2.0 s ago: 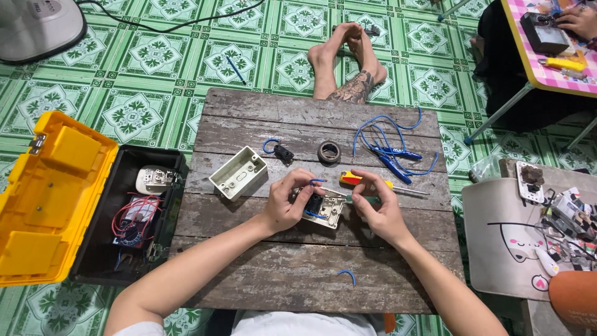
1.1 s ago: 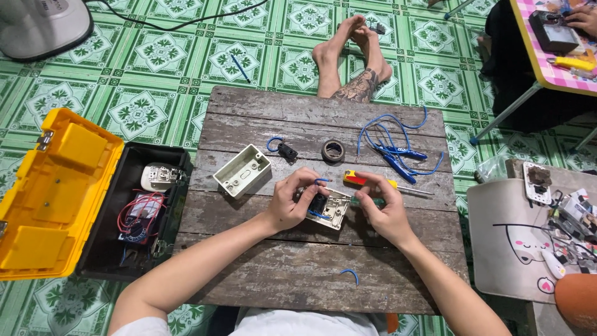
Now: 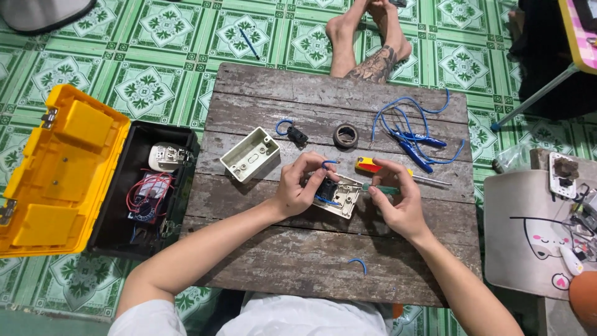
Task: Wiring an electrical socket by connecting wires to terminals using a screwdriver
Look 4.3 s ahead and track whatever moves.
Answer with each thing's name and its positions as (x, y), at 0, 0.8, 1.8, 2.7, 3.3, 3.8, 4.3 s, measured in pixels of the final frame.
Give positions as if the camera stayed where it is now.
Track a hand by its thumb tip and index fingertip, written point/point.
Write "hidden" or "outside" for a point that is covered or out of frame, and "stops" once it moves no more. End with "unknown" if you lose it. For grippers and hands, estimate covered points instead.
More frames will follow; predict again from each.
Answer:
white socket plate with blue wires: (337, 196) (336, 193) (334, 186) stops
small green-handled screwdriver: (368, 188) (365, 187) (383, 181) (376, 182) stops
left hand: (323, 167)/(328, 170) (327, 175)/(331, 178) (325, 163)/(328, 165) (330, 160)/(331, 161) (330, 161)/(331, 164) (334, 166)/(332, 167) (336, 171)/(334, 170)
right hand: (372, 187)/(377, 159) (369, 187)/(370, 160) (376, 179)/(380, 154) (351, 194)/(370, 191) (344, 203)/(367, 194) stops

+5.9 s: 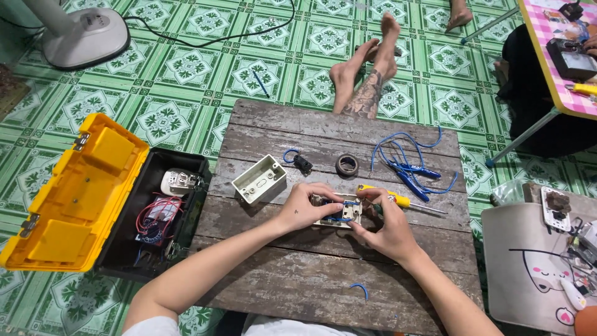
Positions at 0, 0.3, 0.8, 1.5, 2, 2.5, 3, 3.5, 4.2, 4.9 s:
small green-handled screwdriver: (377, 208) (424, 226) (432, 227) (452, 228) (383, 186) (372, 204) hidden hidden hidden (335, 182)
right hand: (350, 223)/(368, 216) (406, 215)/(410, 233) unknown

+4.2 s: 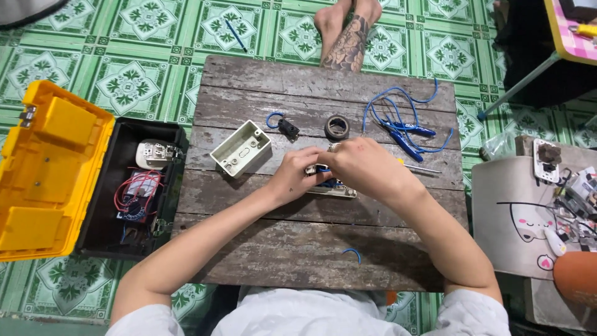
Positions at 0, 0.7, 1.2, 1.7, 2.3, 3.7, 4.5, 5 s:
small green-handled screwdriver: hidden (324, 148) (332, 153) (341, 159) (338, 160) (340, 161) (338, 163) (339, 167)
yellow and red screwdriver: (399, 163) (399, 163) (399, 163) (399, 163) (428, 141) (379, 156) (380, 161) (379, 163)
left hand: (334, 171)/(335, 166) (330, 172)/(323, 169) (332, 170)/(331, 153) (342, 162)/(350, 163) (341, 164)/(349, 166) (343, 164)/(351, 168) (340, 165)/(347, 169) (341, 169)/(347, 171)
right hand: (329, 173)/(332, 165) (330, 169)/(326, 164) (305, 169)/(314, 143) (368, 155)/(369, 132) (428, 155)/(431, 138) (395, 167)/(395, 152) (405, 165)/(402, 149) (397, 169)/(395, 156)

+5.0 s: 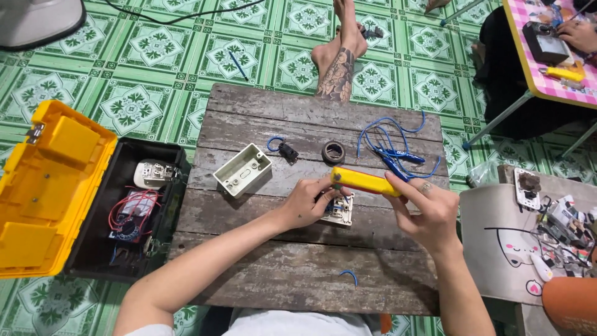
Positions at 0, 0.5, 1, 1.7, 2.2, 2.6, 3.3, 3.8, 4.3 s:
small green-handled screwdriver: (337, 188) (340, 185) (337, 184) (339, 184) (341, 184) (336, 185) (375, 179) (404, 174) (401, 166)
yellow and red screwdriver: (375, 184) (381, 178) (397, 167) (375, 181) stops
left hand: (339, 189)/(345, 191) (340, 190)/(346, 194) (336, 187)/(344, 191) (338, 187)/(340, 190) (331, 189)/(344, 189) (329, 192)/(338, 194) (331, 197)/(343, 195) (330, 195)/(334, 187) (330, 195)/(332, 185)
right hand: (391, 190)/(390, 177) (395, 189)/(397, 173) (403, 185)/(407, 169) (343, 192)/(341, 166) (340, 185)/(334, 173) (341, 191)/(329, 176) (361, 187)/(358, 174) (402, 174)/(408, 164) (407, 163)/(410, 159)

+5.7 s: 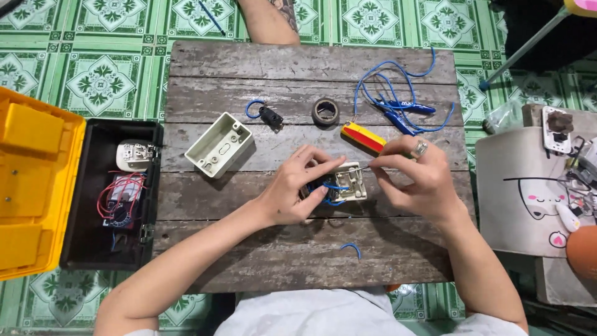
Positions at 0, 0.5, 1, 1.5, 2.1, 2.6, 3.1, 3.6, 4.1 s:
white socket plate with blue wires: (338, 184) (333, 183) (333, 181) (332, 181) (331, 181) (331, 181) (328, 181) stops
right hand: (375, 165)/(372, 166) (367, 180)/(361, 177) (360, 184)/(355, 177) (360, 185)/(354, 178) (358, 173)/(353, 178) (356, 171)/(353, 176) (357, 173)/(350, 177) (352, 176)/(347, 181) (347, 175)/(348, 181)

